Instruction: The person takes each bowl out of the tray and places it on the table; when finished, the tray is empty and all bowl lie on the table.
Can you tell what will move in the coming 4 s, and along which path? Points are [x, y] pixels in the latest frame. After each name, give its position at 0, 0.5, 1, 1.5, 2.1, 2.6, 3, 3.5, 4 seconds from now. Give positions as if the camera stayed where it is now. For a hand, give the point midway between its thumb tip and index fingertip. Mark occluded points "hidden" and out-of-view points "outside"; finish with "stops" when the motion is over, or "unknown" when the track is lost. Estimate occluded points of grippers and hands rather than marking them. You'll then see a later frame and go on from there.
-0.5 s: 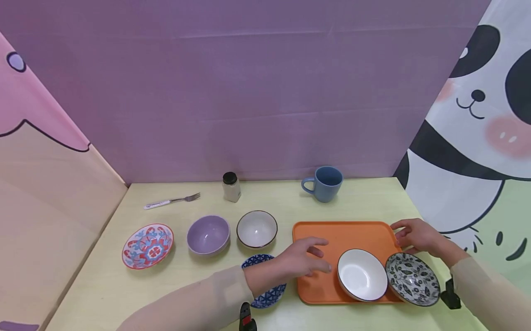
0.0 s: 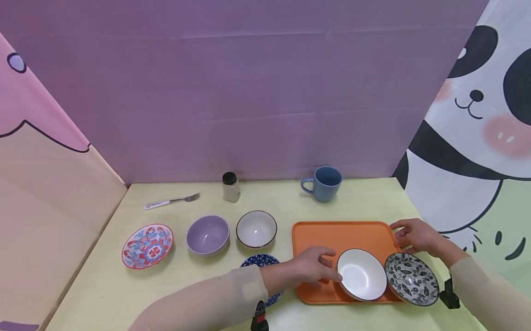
white bowl with dark rim: [362, 275] [362, 274] [362, 275] [363, 277] [351, 276] [326, 267] [296, 263] [255, 260] [221, 269]
left hand: [330, 264] [335, 267] [337, 266] [336, 263] [324, 257] [298, 248] [270, 246] [229, 245] [195, 256]

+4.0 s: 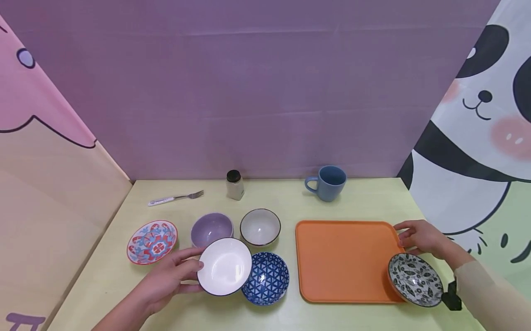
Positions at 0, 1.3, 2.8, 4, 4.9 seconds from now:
white bowl with dark rim: [225, 267] [205, 284] stops
left hand: [199, 253] [180, 278] [216, 236] [339, 244] [376, 268]

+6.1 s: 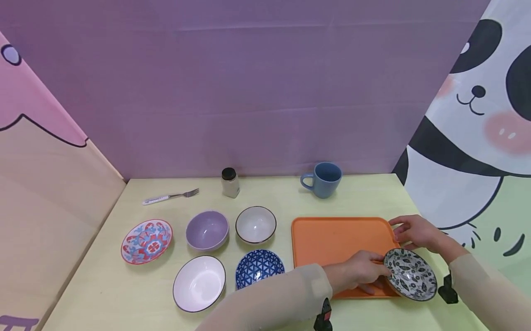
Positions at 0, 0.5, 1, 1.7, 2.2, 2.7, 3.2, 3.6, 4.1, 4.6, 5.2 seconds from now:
black and white floral bowl: [410, 275] [402, 275] [390, 271] [370, 252] [343, 244] [306, 240] [278, 238] [260, 240] [234, 242] [206, 247] [178, 257]
left hand: [381, 265] [372, 262] [361, 258] [341, 239] [315, 231] [277, 226] [248, 227] [229, 230] [206, 234] [178, 242] [152, 253]

